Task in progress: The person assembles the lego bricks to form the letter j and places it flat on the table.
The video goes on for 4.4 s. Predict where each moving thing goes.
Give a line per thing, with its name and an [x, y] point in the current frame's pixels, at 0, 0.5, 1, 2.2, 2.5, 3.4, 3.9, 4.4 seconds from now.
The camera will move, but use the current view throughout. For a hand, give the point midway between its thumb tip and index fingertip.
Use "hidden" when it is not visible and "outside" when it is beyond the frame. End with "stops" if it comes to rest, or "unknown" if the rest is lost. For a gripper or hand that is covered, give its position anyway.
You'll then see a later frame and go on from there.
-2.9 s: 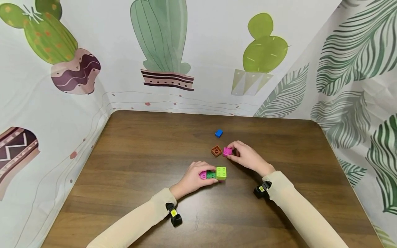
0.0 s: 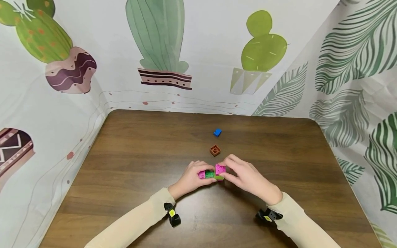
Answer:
orange-brown square lego brick: [215, 150] [215, 150] [215, 150] [214, 150] [214, 151] [224, 156] [231, 162] [236, 164]
right hand: [220, 173] [220, 173] [219, 173] [214, 152] [213, 152] [222, 157] [229, 162] [234, 165]

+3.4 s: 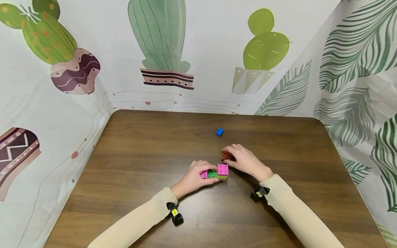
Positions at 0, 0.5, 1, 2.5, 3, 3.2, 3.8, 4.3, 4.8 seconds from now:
orange-brown square lego brick: [226, 156] [234, 161] [238, 164] [229, 165] [223, 166] stops
right hand: [224, 157] [231, 161] [236, 164] [228, 166] [222, 168] [223, 168] stops

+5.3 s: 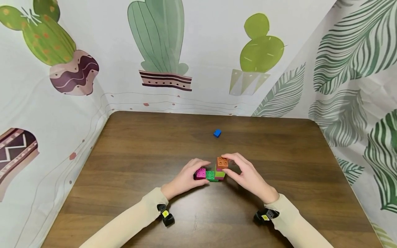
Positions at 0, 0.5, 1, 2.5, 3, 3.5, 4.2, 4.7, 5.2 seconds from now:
pink square lego brick: [221, 169] [221, 162] [222, 158] stops
orange-brown square lego brick: [222, 163] [223, 154] [223, 151] stops
small blue lego brick: [217, 133] [217, 133] [217, 133] [217, 133] [217, 133] [217, 133] [217, 135] [219, 141] [219, 144]
left hand: [211, 174] [208, 174] [208, 174] [209, 175] [209, 174] [207, 175] [197, 170] stops
right hand: [224, 165] [225, 156] [226, 153] [221, 153] [223, 150] [223, 134] [218, 134] [220, 138] [221, 143]

